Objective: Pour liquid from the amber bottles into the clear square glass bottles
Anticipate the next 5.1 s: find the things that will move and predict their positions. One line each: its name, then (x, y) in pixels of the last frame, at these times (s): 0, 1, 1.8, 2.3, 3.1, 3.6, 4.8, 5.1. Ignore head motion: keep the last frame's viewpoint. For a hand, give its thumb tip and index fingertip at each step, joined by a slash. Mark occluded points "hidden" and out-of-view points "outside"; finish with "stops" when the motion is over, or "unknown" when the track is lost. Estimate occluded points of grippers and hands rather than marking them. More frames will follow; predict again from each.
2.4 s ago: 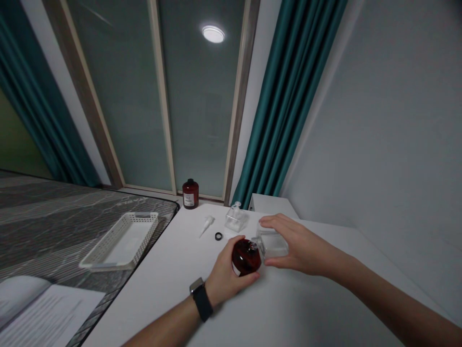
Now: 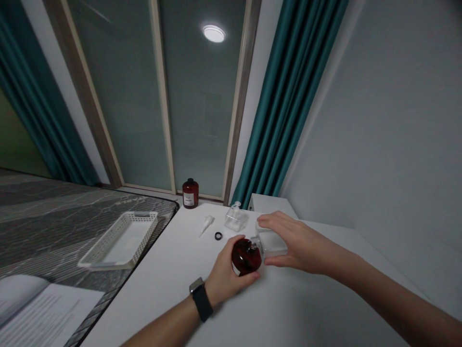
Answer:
open amber bottle: (246, 257) (246, 258) (246, 257) (245, 257) (247, 261) (249, 259) (259, 255) (260, 256)
open clear square glass bottle: (272, 242) (272, 241) (271, 240) (271, 239) (276, 238) (277, 242) (286, 241) (285, 239)
left hand: (255, 274)/(245, 239) (255, 273)/(245, 237) (255, 272)/(245, 237) (255, 273)/(245, 237) (258, 282)/(246, 239) (254, 274)/(246, 238) (261, 265)/(256, 235) (261, 269)/(259, 239)
right hand: (265, 264)/(255, 229) (266, 262)/(254, 229) (264, 262)/(254, 229) (266, 260)/(255, 227) (267, 249)/(270, 220) (281, 234)/(282, 230) (290, 237)/(291, 233) (287, 237)/(290, 233)

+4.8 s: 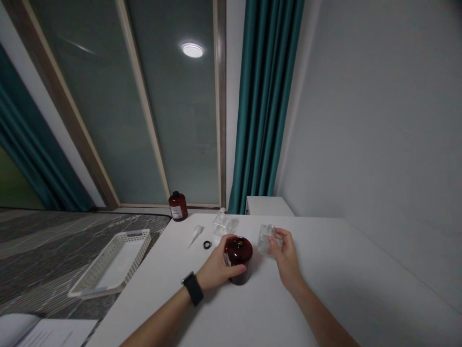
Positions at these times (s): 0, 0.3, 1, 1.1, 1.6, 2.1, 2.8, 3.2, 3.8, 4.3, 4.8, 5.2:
open clear square glass bottle: (269, 240) (267, 239) (248, 220) (246, 222) (239, 223) (239, 225) (239, 226) (239, 225) stops
left hand: (243, 268)/(238, 238) (242, 272)/(241, 242) (238, 214)/(245, 209) (239, 217)/(245, 209) (233, 224)/(232, 209) (233, 228)/(229, 215) (231, 234)/(232, 218) (229, 235)/(231, 216) (230, 235)/(230, 222) stops
right hand: (271, 236)/(274, 231) (268, 237)/(272, 231) (246, 227)/(252, 212) (242, 230)/(248, 213) (249, 227)/(250, 215) (249, 232)/(249, 217) (250, 236)/(249, 220) stops

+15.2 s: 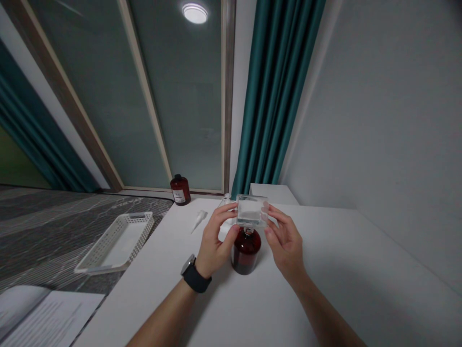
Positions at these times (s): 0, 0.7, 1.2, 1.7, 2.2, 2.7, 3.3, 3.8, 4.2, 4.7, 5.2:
left hand: (235, 225)/(239, 216) (235, 226)/(239, 216) (236, 226)/(239, 216) (236, 227)/(240, 217) (234, 221)/(240, 212) (233, 218)/(238, 206) (234, 221)/(237, 205) (233, 225)/(238, 211) (233, 227)/(239, 213) stops
right hand: (267, 227)/(267, 216) (268, 228)/(267, 216) (267, 227)/(268, 215) (268, 228)/(268, 216) (266, 222)/(264, 212) (264, 223)/(261, 208) (263, 222)/(259, 210) (266, 223)/(263, 216) (266, 223)/(264, 217) stops

